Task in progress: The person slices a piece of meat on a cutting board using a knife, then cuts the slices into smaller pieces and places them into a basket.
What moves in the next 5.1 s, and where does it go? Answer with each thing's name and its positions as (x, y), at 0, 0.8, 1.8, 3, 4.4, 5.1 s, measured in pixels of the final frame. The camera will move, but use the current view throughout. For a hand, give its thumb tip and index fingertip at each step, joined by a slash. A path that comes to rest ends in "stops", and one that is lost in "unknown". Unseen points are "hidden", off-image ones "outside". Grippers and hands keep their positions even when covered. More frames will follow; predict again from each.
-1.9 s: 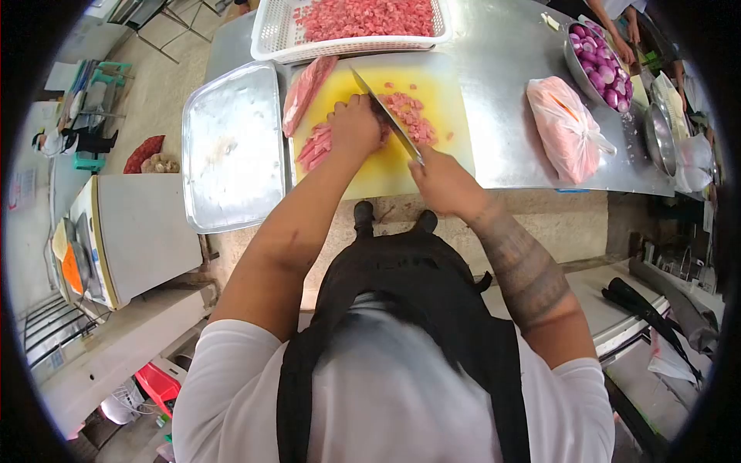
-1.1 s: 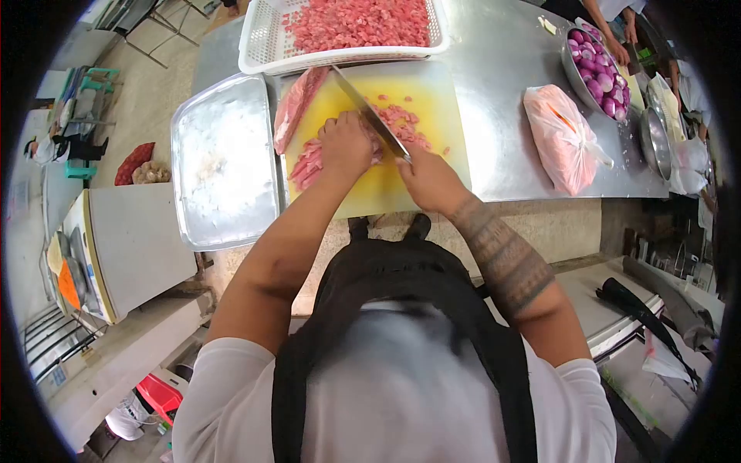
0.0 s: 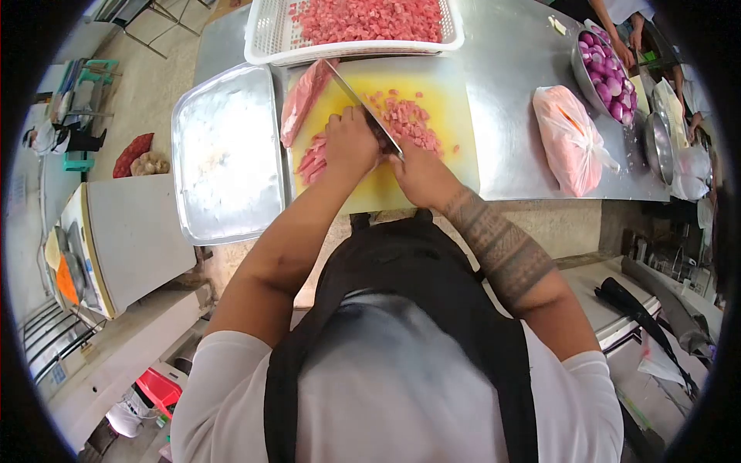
steel cleaver: (366, 110) (359, 111) (375, 132) (373, 136) (416, 123) (501, 169)
left hand: (380, 145)/(361, 118) (368, 138)/(356, 122) (370, 138)/(356, 125) (361, 141)/(348, 129) (455, 170)/(488, 138) (412, 104)/(367, 86)
right hand: (395, 161)/(403, 156) (391, 161)/(400, 153) (406, 185)/(414, 179) (410, 192)/(419, 185) (485, 176)/(486, 172) (523, 238)/(520, 232)

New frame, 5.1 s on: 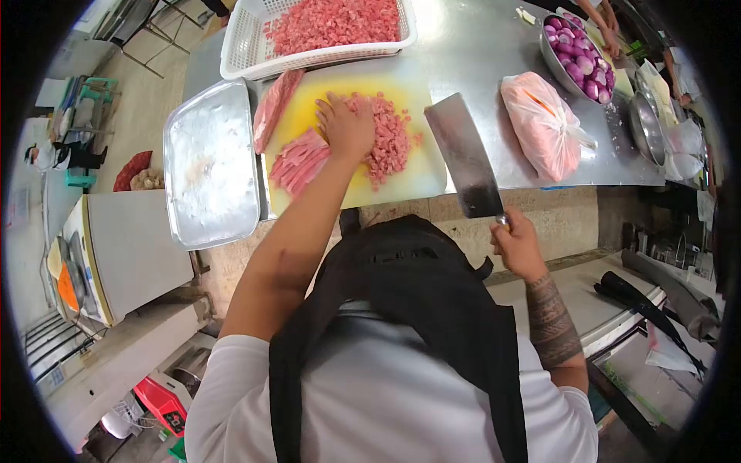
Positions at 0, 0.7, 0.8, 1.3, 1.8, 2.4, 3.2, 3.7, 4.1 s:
steel cleaver: (463, 156) (455, 116) (461, 119) (447, 97) (444, 129) (406, 125) (379, 58) (465, 173) (390, 122)
pile of diced meat: (382, 134) (394, 139) (391, 138) (398, 134) (398, 135) (395, 132) outside hidden hidden
left hand: (371, 103)/(330, 92) (408, 184)/(386, 126) (407, 198)/(383, 141) (418, 171)/(378, 121) (418, 167)/(377, 120) (423, 159)/(393, 118) (372, 1)/outside (390, 117)/(357, 94) (399, 116)/(367, 91)
right hand: (494, 225)/(492, 219) (486, 158)/(490, 163) (489, 157)/(492, 163) (474, 133)/(478, 140) (476, 165)/(485, 174) (417, 179)/(425, 183) (400, 90)/(410, 101) (469, 224)/(468, 224) (400, 171)/(409, 174)

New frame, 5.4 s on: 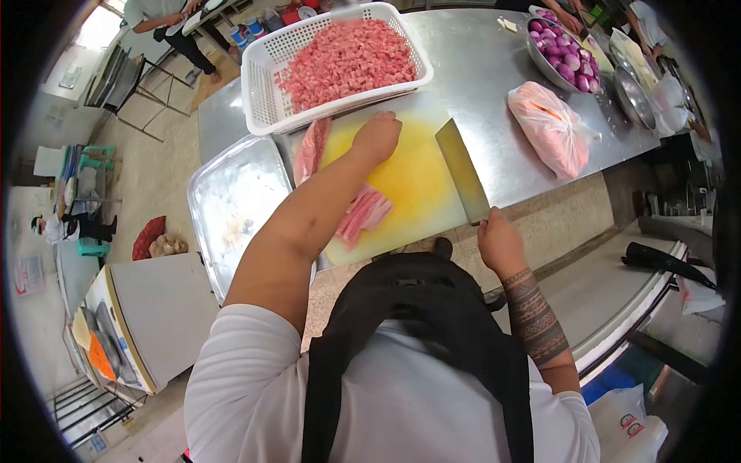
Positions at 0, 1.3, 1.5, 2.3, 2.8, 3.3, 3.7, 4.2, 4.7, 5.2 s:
steel cleaver: (462, 171) (453, 172) (453, 172) (447, 167) (445, 165) (429, 166) (442, 171) (396, 143) (401, 152) (424, 158)
bunch of raw meat strips: (362, 213) (364, 193) (383, 176) (397, 180) (395, 181) (391, 179) (392, 181) (388, 180) (385, 182) (393, 180)
left hand: (389, 132)/(393, 129) (381, 202)/(350, 166) (400, 188)/(371, 152) (429, 172)/(391, 147) (429, 182)/(396, 149) (414, 162)/(396, 155) (403, 165)/(395, 155) (400, 165)/(391, 153) (402, 167)/(392, 155) (396, 163)/(386, 158)
right hand: (484, 224)/(490, 222) (482, 224)/(486, 213) (482, 223)/(486, 213) (479, 215)/(480, 201) (475, 215)/(478, 202) (472, 209)/(472, 199) (493, 221)/(495, 210) (440, 184)/(437, 171) (446, 196)/(443, 185) (469, 204)/(467, 189)

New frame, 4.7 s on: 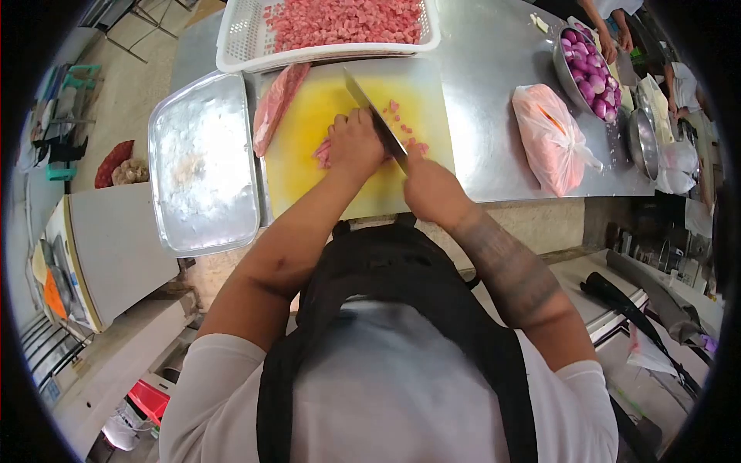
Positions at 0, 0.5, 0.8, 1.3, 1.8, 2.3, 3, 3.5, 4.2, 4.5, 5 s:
steel cleaver: (376, 118) (401, 130) (382, 131) (388, 137) (384, 118) (355, 113) (387, 149) (370, 120) (349, 114) (372, 123) (342, 116)
left hand: (374, 133)/(367, 118) (369, 128)/(360, 119) (385, 147)/(360, 123) (363, 132)/(357, 120) (353, 127)/(353, 120) (365, 135)/(351, 124) (355, 137)/(351, 127) (349, 135)/(344, 126) (352, 138)/(344, 129) (349, 144)/(343, 135) (346, 142)/(342, 128)
right hand: (414, 177)/(414, 165) (438, 193)/(440, 176) (422, 189)/(422, 177) (438, 203)/(436, 177) (418, 173)/(424, 158) (393, 173)/(397, 161) (429, 209)/(434, 194) (402, 172)/(409, 159) (384, 167)/(392, 157) (401, 182)/(412, 171) (379, 174)/(385, 164)

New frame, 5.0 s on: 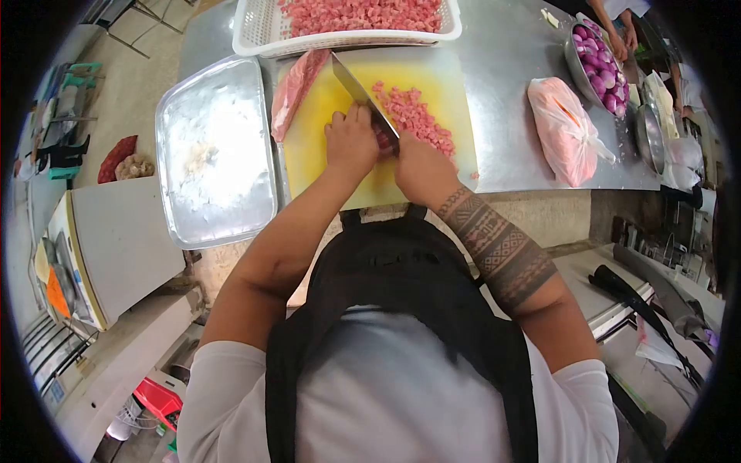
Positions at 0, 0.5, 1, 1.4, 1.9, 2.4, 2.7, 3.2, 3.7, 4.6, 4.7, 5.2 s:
steel cleaver: (366, 101) (400, 122) (359, 99) (411, 103) (398, 116) (369, 120) (370, 106) (358, 102) (348, 105) (352, 128) (358, 137) (356, 132)
bunch of raw meat strips: (373, 138) (370, 140) (371, 139) (372, 146) (367, 142) (365, 143) (366, 143) (365, 146) (362, 147) stops
left hand: (368, 128)/(364, 114) (378, 147)/(364, 117) (367, 130)/(360, 118) (378, 116)/(373, 110) (356, 118)/(349, 120) (366, 135)/(360, 124) (363, 133)/(359, 124) (359, 133)/(355, 122) (353, 137)/(352, 127) (350, 141)/(346, 130) (350, 143)/(348, 130) (350, 149)/(346, 135)
right hand: (405, 160)/(410, 150) (442, 187)/(448, 176) (395, 155)/(401, 144) (443, 163)/(449, 148) (437, 179)/(445, 169) (411, 179)/(410, 166) (409, 160)/(412, 148) (392, 152)/(398, 140) (388, 161)/(390, 152) (396, 188)/(402, 177) stops

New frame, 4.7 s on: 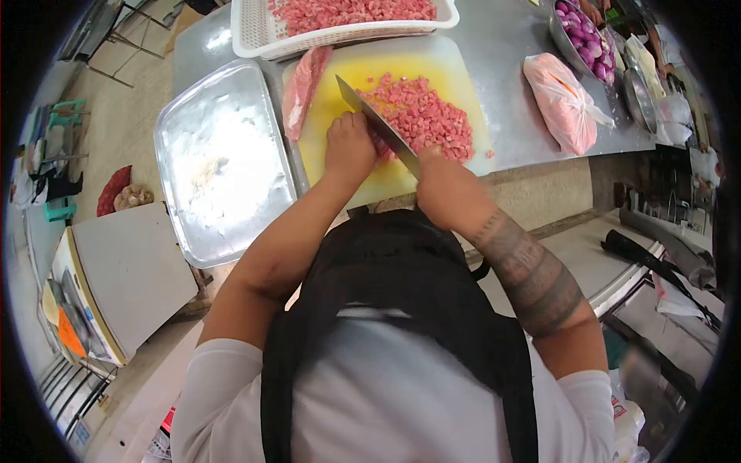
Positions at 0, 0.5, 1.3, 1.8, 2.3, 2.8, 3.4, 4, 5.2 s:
steel cleaver: (379, 126) (378, 121) (362, 109) (367, 120) (363, 109) (359, 101) (404, 115) (512, 144) (463, 122)
bunch of raw meat strips: (377, 141) (375, 142) (372, 148) (366, 151) (364, 150) (360, 155) hidden hidden hidden
left hand: (367, 136)/(362, 122) (368, 141)/(363, 127) (365, 140)/(361, 130) (358, 143)/(358, 135) (352, 143)/(354, 140) (354, 158)/(359, 143) (419, 168)/(442, 138) (402, 97)/(378, 69) (476, 157)/(445, 115)
right hand: (421, 175)/(426, 164) (424, 176)/(430, 163) (395, 168)/(401, 158) (393, 173)/(403, 166) (392, 168)/(401, 162) (380, 154)/(387, 146) (457, 172)/(462, 162) (540, 195)/(538, 174) (483, 181)/(474, 169)

